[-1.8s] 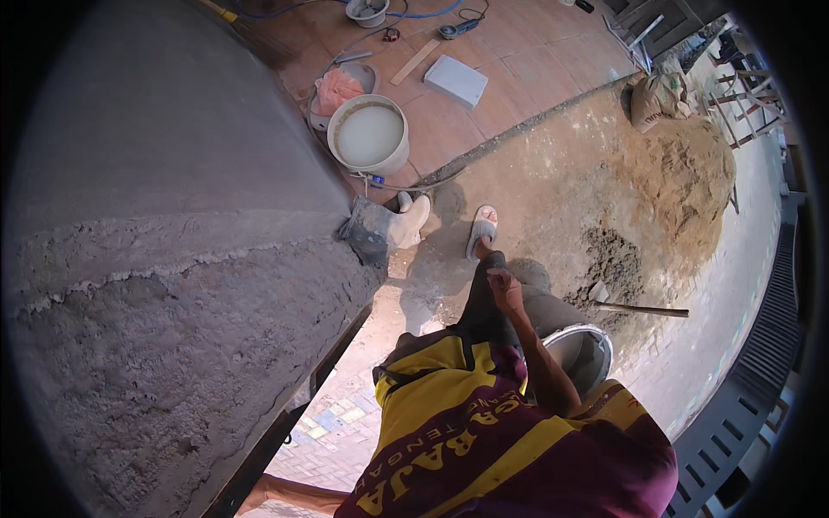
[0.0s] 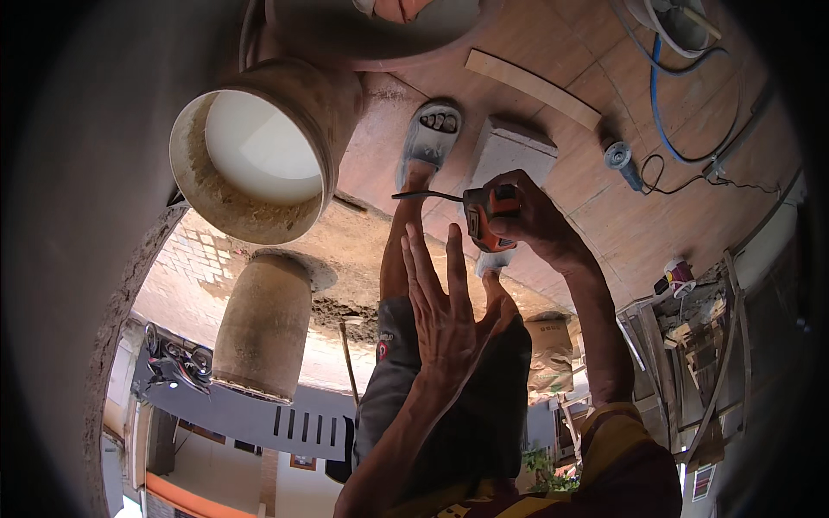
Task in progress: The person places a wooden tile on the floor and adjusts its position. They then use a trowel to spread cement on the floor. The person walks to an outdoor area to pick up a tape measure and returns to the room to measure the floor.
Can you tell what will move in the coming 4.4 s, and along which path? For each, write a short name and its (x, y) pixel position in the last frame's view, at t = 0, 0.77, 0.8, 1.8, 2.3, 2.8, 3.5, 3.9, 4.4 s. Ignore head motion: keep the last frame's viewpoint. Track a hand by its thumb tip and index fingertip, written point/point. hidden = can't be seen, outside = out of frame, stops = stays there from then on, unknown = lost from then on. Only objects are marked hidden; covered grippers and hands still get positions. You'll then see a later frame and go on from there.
orange and black tape measure: (490, 216) (501, 280) (503, 291) (367, 465) (279, 456) (195, 414) (137, 369) (84, 341) (48, 292)
narrow wood-look tile strip: (534, 85) (533, 86) (539, 86) (537, 325) (174, 366) (134, 339) (112, 271) (91, 246) hidden
left hand: (500, 291)/(453, 227) (524, 284)/(500, 235) (526, 283)/(504, 235) (378, 416)/(381, 409) (298, 406)/(300, 393) (241, 361)/(243, 356) (143, 349)/(144, 348) (96, 322)/(101, 314) (62, 270)/(67, 269)
right hand: (488, 227)/(490, 185) (543, 101)/(547, 78) (546, 102)/(548, 77) (547, 357)/(573, 343) (186, 381)/(166, 368) (140, 351)/(129, 336) (110, 280)/(102, 266) (93, 263)/(92, 253) unknown

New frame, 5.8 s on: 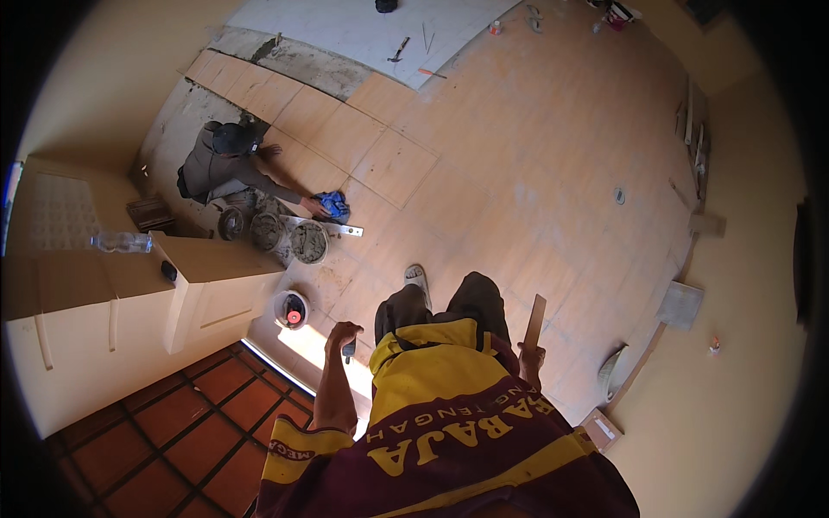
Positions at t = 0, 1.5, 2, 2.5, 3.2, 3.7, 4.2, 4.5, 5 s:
orange and black tape measure: (348, 346) hidden outside outside outside outside outside outside outside
narrow wood-look tile strip: (532, 333) outside outside outside outside outside outside (213, 26) (219, 33)
left hand: (360, 329)/(357, 332) outside outside outside outside outside outside outside outside
right hand: (516, 344)/(532, 348) outside outside outside outside outside outside (221, 13)/(222, 15) (222, 25)/(223, 26)

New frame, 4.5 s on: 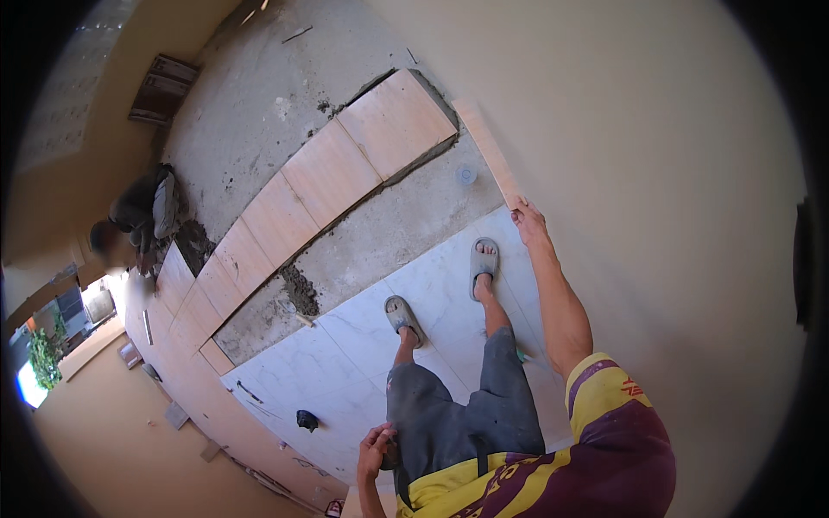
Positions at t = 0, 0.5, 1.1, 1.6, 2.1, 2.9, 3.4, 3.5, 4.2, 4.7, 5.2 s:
orange and black tape measure: (389, 453) (435, 458) (412, 441) (403, 423) (418, 426) (410, 443) (312, 475) (305, 485) (277, 489) (259, 455) (266, 401)
narrow wood-look tile strip: (490, 154) (488, 152) (532, 262) (541, 255) (523, 243) (523, 243) hidden hidden hidden hidden hidden
left hand: (386, 432)/(390, 426) (434, 433)/(436, 433) (416, 423)/(415, 421) (406, 411)/(400, 413) (425, 414)/(415, 412) (400, 450)/(394, 437) (300, 479)/(307, 470) (299, 484)/(304, 479) (279, 484)/(285, 484) (263, 450)/(267, 450) (272, 396)/(276, 397)
right hand: (516, 196)/(514, 195) (503, 172)/(501, 172) (552, 308)/(550, 306) (555, 296)/(556, 297) (517, 275)/(516, 280) (424, 439)/(426, 434) (295, 457)/(299, 452) (260, 451)/(264, 447) (206, 416)/(211, 411) (215, 380)/(220, 379) (233, 336)/(236, 334)

